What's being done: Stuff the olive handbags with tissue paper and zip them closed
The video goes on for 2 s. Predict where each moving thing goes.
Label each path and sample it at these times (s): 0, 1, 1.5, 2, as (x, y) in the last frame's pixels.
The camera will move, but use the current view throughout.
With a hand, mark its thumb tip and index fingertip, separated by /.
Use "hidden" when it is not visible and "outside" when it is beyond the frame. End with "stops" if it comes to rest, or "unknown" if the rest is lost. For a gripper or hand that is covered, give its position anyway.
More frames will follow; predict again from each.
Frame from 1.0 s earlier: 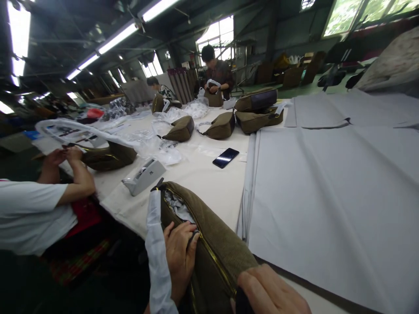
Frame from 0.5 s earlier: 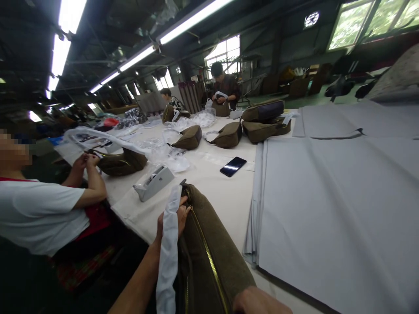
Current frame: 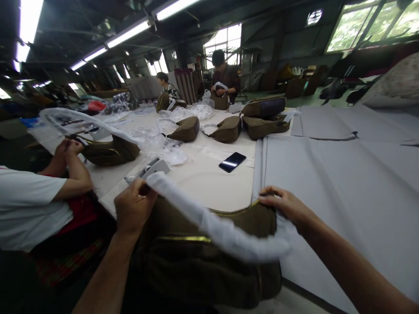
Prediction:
olive handbag with wrapped handle: (209, 255) (197, 217) (200, 204) (203, 189)
right hand: (260, 199)/(261, 198) (213, 181)/(215, 173) unknown

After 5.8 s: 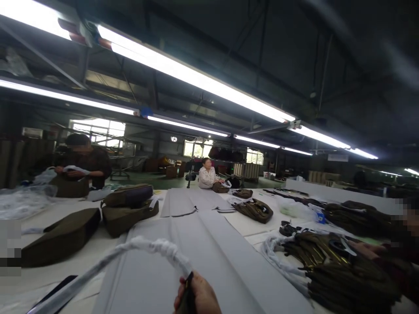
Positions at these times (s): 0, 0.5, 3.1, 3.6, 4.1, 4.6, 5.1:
olive handbag with wrapped handle: (187, 305) outside hidden hidden hidden hidden hidden
right hand: (182, 273)/(182, 280) (150, 279)/(151, 294) outside unknown

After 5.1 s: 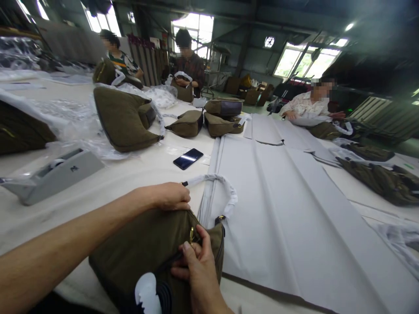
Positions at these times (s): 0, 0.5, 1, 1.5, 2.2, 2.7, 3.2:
olive handbag with wrapped handle: (154, 255) (150, 219) (160, 190) (140, 180) (179, 178) stops
coiled black strap with gold clasp: (155, 295) (145, 247) (145, 247) (145, 247) (145, 247) hidden hidden
sheet of white tissue paper: (288, 218) (288, 218) (288, 218) (288, 218) (291, 212) (259, 204) (273, 213)
left hand: (188, 208)/(180, 210) (183, 224)/(178, 219) unknown
right hand: (183, 242)/(196, 231) (214, 209)/(209, 210) (168, 197)/(172, 202) (220, 217)/(224, 208) (243, 207)/(243, 210) (291, 211)/(292, 206) (334, 222)/(336, 226)

